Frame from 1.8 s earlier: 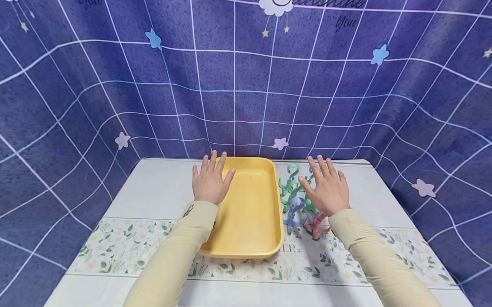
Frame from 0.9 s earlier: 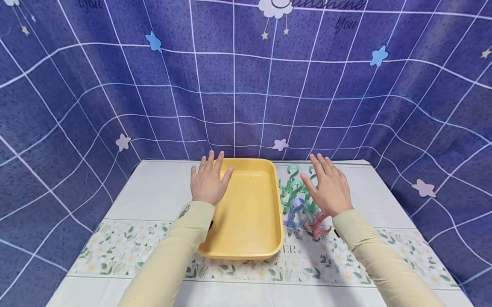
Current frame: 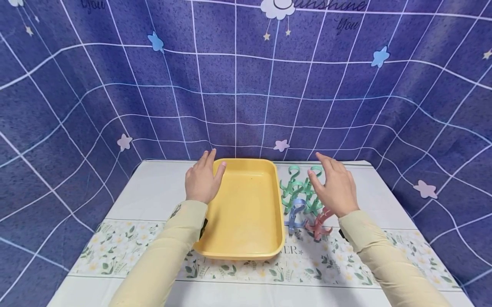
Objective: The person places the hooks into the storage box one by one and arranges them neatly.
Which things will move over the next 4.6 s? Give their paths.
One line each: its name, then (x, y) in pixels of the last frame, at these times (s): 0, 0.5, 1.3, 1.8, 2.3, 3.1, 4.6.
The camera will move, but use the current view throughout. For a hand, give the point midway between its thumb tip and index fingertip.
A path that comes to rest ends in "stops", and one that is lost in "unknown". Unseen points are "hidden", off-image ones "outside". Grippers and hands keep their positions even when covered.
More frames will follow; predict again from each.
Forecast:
left hand: (214, 156) (206, 157) (192, 165) (191, 170) (191, 177) (192, 189) (197, 201)
right hand: (308, 162) (314, 163) (319, 169) (321, 176) (320, 178) (318, 185) (323, 203)

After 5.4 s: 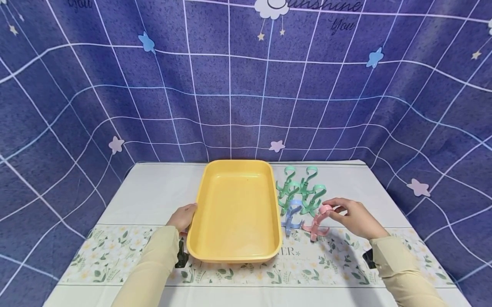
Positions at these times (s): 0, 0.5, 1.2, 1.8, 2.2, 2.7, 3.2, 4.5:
pink plastic hook: (315, 225) (315, 226) (316, 226) (319, 222) (320, 217) (320, 209) (321, 197) (303, 182)
right hand: (320, 209) (318, 208) (319, 207) (322, 202) (323, 196) (325, 187) (327, 175) (305, 160)

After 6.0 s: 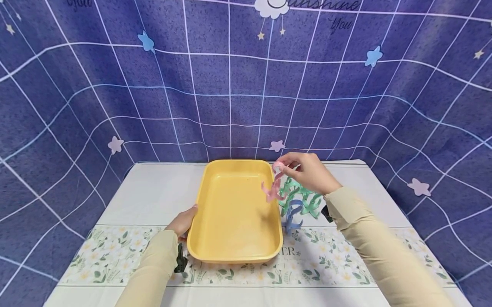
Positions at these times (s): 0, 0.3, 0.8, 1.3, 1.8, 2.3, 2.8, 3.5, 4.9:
pink plastic hook: (274, 188) (268, 189) (253, 190) (246, 191) (236, 190) (230, 194) (224, 196) (222, 197) (220, 197)
right hand: (272, 167) (265, 169) (248, 174) (239, 174) (227, 172) (221, 178) (215, 180) stops

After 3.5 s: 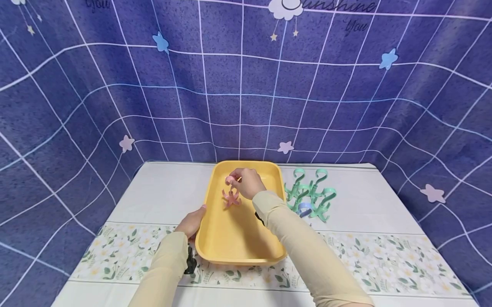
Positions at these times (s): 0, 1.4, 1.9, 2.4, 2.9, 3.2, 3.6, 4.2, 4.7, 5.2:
right hand: (223, 180) (223, 179) (223, 179) (223, 179) (224, 179) (224, 176) (228, 171) (240, 163) (251, 157) (260, 154)

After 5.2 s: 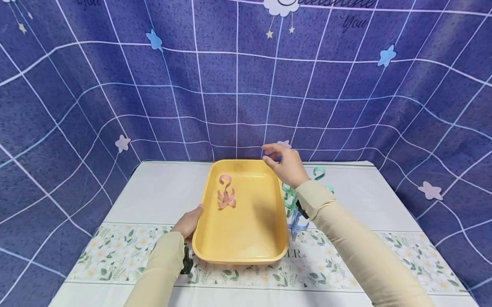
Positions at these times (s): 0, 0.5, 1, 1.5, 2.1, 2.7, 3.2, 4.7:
right hand: (257, 153) (268, 151) (278, 152) (290, 156) (302, 165) (306, 179) (305, 192) (297, 208)

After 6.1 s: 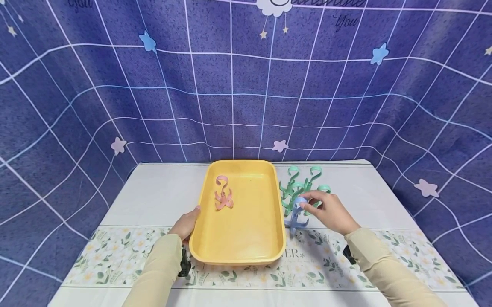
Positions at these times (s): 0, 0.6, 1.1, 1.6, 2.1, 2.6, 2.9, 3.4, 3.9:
blue plastic hook: (294, 218) (296, 214) (297, 208) (292, 202) (285, 196) (279, 194) (277, 193) (273, 196) (266, 196)
right hand: (294, 201) (296, 197) (298, 191) (292, 183) (285, 178) (279, 175) (276, 174) (270, 176) (262, 177)

